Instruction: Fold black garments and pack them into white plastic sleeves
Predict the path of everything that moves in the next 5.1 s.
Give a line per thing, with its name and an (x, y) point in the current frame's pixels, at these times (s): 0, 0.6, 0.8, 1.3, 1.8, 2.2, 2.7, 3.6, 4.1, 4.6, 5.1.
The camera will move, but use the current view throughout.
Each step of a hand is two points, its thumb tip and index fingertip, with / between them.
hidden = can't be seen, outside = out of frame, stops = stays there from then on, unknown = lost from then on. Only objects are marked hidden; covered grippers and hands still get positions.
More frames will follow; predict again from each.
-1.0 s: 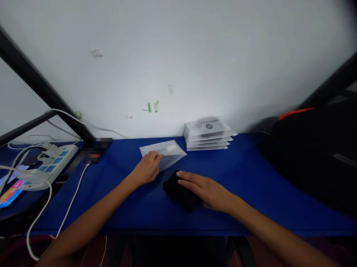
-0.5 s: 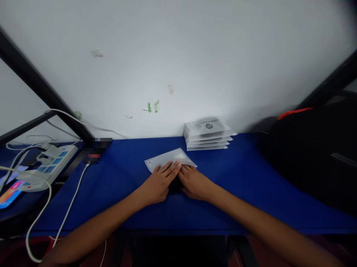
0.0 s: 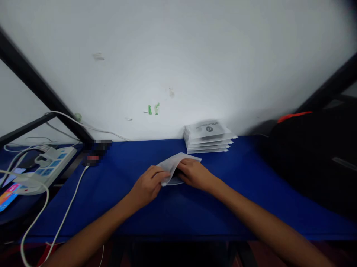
white plastic sleeve: (175, 166) (174, 168) (174, 167) (185, 168) (207, 125) (211, 126) stops
left hand: (161, 180)/(172, 173) (166, 178)/(173, 181) (157, 174)/(164, 175) (165, 172)/(170, 166) (170, 166)/(170, 158) (170, 166)/(169, 158) (172, 168)/(169, 154) stops
right hand: (178, 172)/(171, 166) (184, 176)/(177, 180) (197, 163)/(192, 166) (205, 164)/(194, 161) (217, 137)/(211, 124) (193, 149)/(191, 134) (174, 170)/(172, 157) stops

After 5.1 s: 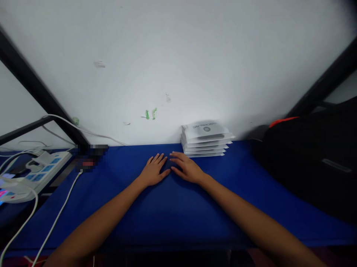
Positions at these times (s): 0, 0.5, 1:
right hand: (173, 168)/(169, 160) (210, 144)/(206, 130) (221, 141)/(218, 132)

